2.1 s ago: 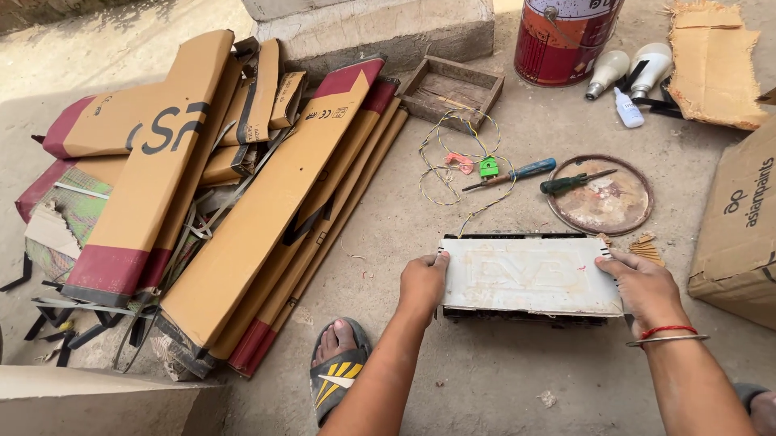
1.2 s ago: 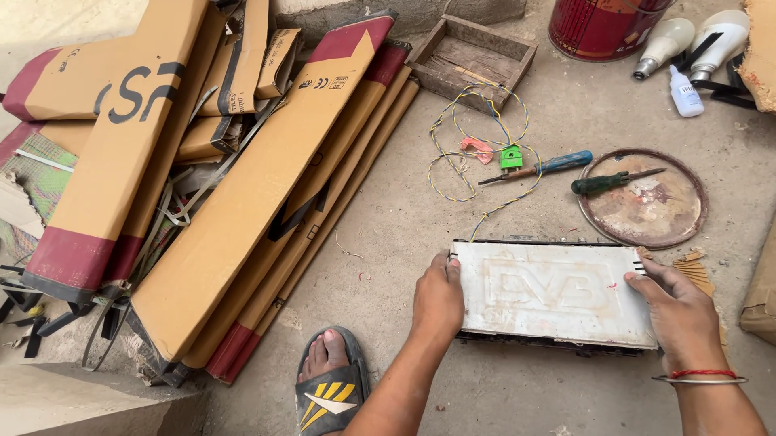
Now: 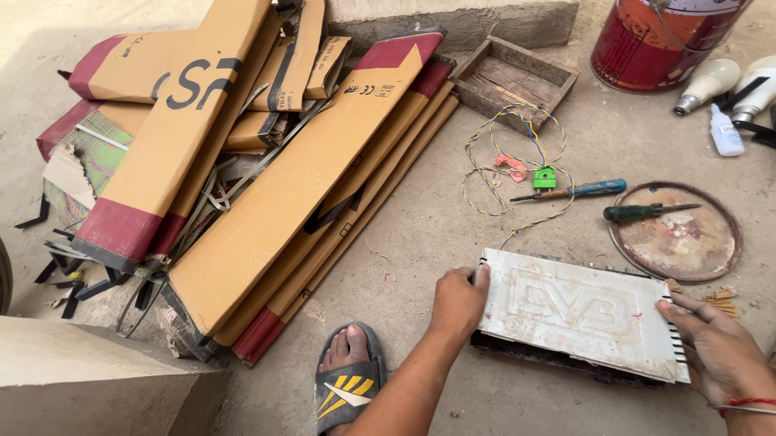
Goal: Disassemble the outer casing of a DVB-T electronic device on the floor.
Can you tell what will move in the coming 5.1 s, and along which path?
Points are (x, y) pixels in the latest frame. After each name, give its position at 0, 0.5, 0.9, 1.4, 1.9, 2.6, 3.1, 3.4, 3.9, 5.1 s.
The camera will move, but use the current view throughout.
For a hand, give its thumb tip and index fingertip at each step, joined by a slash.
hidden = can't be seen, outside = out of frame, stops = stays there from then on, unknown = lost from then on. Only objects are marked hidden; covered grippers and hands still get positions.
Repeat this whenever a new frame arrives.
white metal DVB cover: (578, 312) (601, 303) (589, 302) (582, 304) (583, 303) (591, 308) (603, 332) (606, 347) (703, 426) (579, 379)
black DVB receiver chassis with power cord: (564, 360) (564, 360) (564, 360) (564, 360) (564, 360) (564, 360) (564, 360) (564, 360) (566, 325) (589, 363)
left hand: (489, 270)/(475, 275) (494, 263)/(482, 281) (497, 262)/(477, 275) (493, 260)/(474, 268) (492, 264)/(478, 270) (482, 268)/(464, 277) (487, 289)/(484, 327) (508, 323)/(478, 351) (551, 241)/(554, 239) (547, 292)/(570, 294)
right hand: (665, 306)/(667, 300) (686, 292)/(688, 294) (670, 287)/(682, 279) (659, 290)/(679, 285) (663, 288)/(684, 288) (669, 280)/(694, 275) (679, 295)/(690, 277) (678, 302)/(678, 281) (775, 383)/(722, 312) outside

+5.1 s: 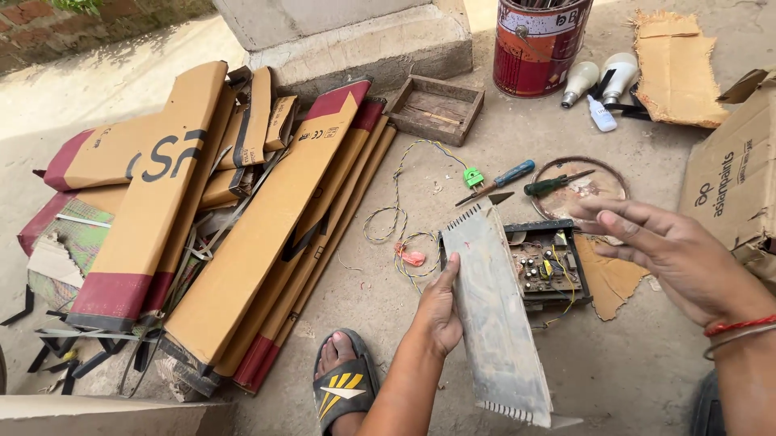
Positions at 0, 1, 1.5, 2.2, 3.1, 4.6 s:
white metal DVB cover: (495, 315) (519, 274) (508, 275) (506, 267) (504, 270) (511, 278)
left hand: (457, 255)/(478, 256) (427, 294)/(448, 288) (427, 294)/(455, 310) (432, 288)/(455, 327) (443, 296)/(432, 322) (444, 292)/(431, 304)
right hand: (605, 215)/(583, 210) (595, 267)/(588, 270) (581, 262)/(573, 273) (575, 254)/(572, 268) (574, 262)/(582, 266) (566, 288)/(592, 285)

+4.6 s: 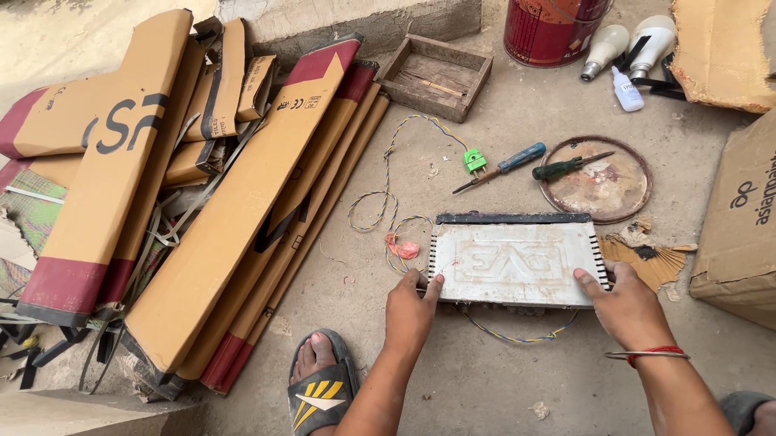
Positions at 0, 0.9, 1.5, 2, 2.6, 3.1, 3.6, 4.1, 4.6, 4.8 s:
white metal DVB cover: (515, 263) (516, 259) (514, 252) (512, 248) (511, 247) (511, 246) (516, 244) (515, 246) (523, 259) (525, 281)
black DVB receiver chassis with power cord: (513, 305) (513, 305) (511, 295) (509, 289) (507, 289) (510, 289) (515, 284) (512, 287) (526, 263) (532, 280)
left hand: (439, 278)/(425, 290) (456, 280)/(428, 280) (454, 281)/(429, 266) (452, 276)/(429, 260) (453, 275)/(426, 256) (437, 233)/(425, 249) (449, 229)/(427, 230) (457, 214)/(424, 231) (468, 231)/(451, 248) (457, 251)/(447, 256)
right hand: (577, 275)/(605, 270) (580, 265)/(602, 277) (577, 261)/(593, 267) (572, 256)/(600, 264) (569, 256)/(597, 266) (580, 251)/(598, 264) (573, 250)/(600, 253) (576, 247)/(602, 259) (604, 251)/(609, 260) (623, 255)/(612, 255)

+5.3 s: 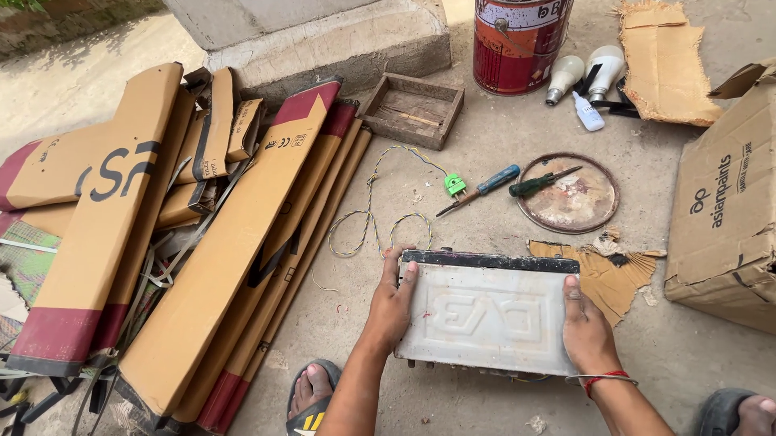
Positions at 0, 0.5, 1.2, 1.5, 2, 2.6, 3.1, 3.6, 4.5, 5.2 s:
white metal DVB cover: (487, 317) (486, 300) (471, 260) (474, 261) (475, 268) (510, 262) (500, 269) (491, 257) (497, 257) (503, 269)
black DVB receiver chassis with power cord: (487, 320) (489, 336) (474, 277) (479, 281) (476, 283) (505, 285) (499, 294) (490, 285) (497, 288) (504, 290)
left hand: (414, 264)/(408, 245) (406, 274)/(415, 288) (408, 258)/(402, 261) (409, 260)/(405, 265) (386, 253)/(402, 264) (402, 248)/(415, 264) (395, 260)/(410, 270) (443, 290)/(414, 270) (451, 296)/(410, 256) (451, 309)/(420, 270)
right hand: (570, 278)/(564, 291) (587, 272)/(555, 273) (554, 249)/(538, 253) (558, 253)/(548, 256) (550, 254)/(531, 252) (580, 258)/(574, 254) (595, 256)/(572, 272) (598, 273)/(584, 255) (556, 307)/(580, 264) (561, 312)/(587, 273)

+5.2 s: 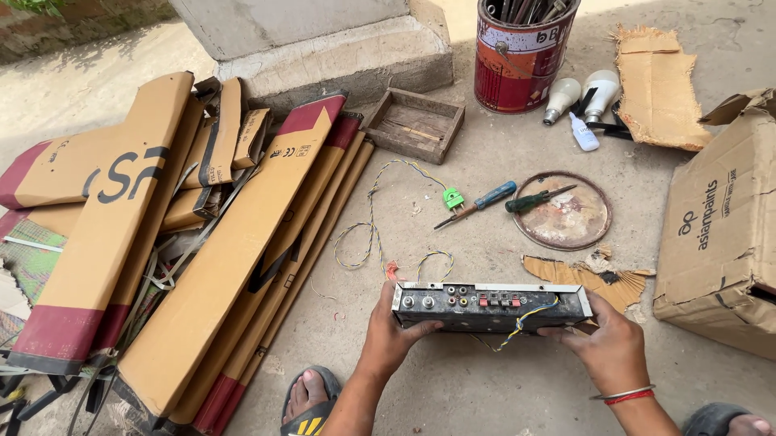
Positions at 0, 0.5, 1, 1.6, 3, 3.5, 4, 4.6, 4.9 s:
white metal DVB cover: (491, 287) (491, 294) (492, 296) (500, 296) (490, 231) hidden hidden hidden hidden
black DVB receiver chassis with power cord: (491, 308) (492, 310) (492, 312) (498, 314) (476, 288) (466, 326) (460, 322) stops
left hand: (440, 324)/(411, 285) (441, 324)/(415, 291) (444, 328)/(413, 274) (448, 325)/(424, 289) (441, 295)/(426, 267) (432, 322)/(423, 324) (426, 321)/(411, 319) stops
right hand: (546, 331)/(571, 294) (546, 322)/(564, 283) (547, 331)/(574, 274) (548, 326)/(570, 294) (545, 308)/(571, 276) (519, 323)/(528, 318) (512, 318)/(521, 315) (453, 347)/(461, 341) (446, 378)/(458, 370)

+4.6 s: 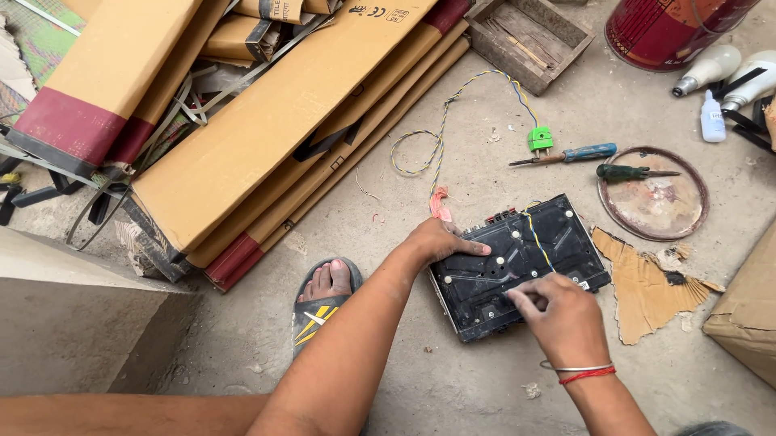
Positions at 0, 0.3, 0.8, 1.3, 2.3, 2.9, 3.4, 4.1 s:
black DVB receiver chassis with power cord: (519, 266) (520, 268) (517, 269) (519, 268) (534, 263) stops
green-handled screwdriver: (633, 173) (633, 173) (633, 173) (632, 171) (613, 257) (531, 315) (537, 315) (500, 292)
left hand: (486, 256)/(462, 249) (486, 257)/(464, 250) (486, 258)/(463, 252) (489, 254)/(465, 252) (479, 282)/(503, 213) (477, 288)/(503, 215) stops
right hand: (514, 293)/(523, 289) (491, 318)/(504, 314) (493, 319)/(493, 318) (608, 178)/(611, 166) (627, 265)/(656, 277) (540, 335)/(549, 320) (538, 331)/(551, 318) (527, 307)/(516, 310)

